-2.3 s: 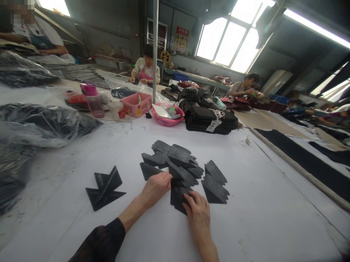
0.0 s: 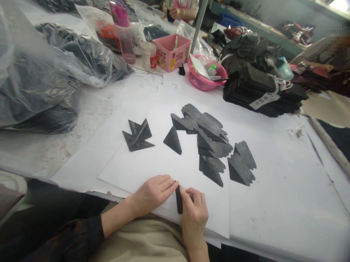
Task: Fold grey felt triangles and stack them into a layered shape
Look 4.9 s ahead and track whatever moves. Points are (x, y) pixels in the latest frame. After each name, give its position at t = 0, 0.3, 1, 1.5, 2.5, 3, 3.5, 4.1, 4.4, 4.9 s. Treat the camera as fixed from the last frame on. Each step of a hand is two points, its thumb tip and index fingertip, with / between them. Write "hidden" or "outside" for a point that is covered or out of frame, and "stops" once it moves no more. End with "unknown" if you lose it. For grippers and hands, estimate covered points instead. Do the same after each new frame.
grey felt triangle: (180, 199) (179, 198) (179, 198) (179, 199) (176, 195) (175, 193) (176, 192) (177, 194) (179, 194) (180, 194)
left hand: (172, 189)/(178, 184) (172, 189)/(176, 185) (172, 189)/(176, 185) (172, 188)/(175, 184) (169, 184)/(175, 182) (167, 182)/(175, 178) (168, 185)/(177, 180) (173, 190)/(181, 185) (173, 192)/(182, 187) (178, 195)/(185, 192)
right hand: (184, 195)/(180, 186) (184, 195)/(179, 187) (184, 195)/(179, 186) (183, 194)/(178, 185) (184, 197)/(179, 189) (182, 195)/(178, 186) (186, 198)/(181, 192) (186, 200)/(181, 192) (190, 203)/(185, 199) (192, 208)/(186, 200)

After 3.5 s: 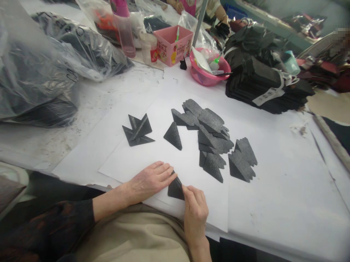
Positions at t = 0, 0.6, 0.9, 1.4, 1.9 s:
left hand: (168, 179)/(177, 175) (173, 184)/(180, 180) (173, 186)/(182, 182) (178, 189)/(184, 186) (181, 194)/(187, 192)
right hand: (185, 193)/(181, 187) (186, 195)/(181, 187) (189, 198)/(185, 193) (192, 202)/(186, 194) (194, 204)/(188, 197)

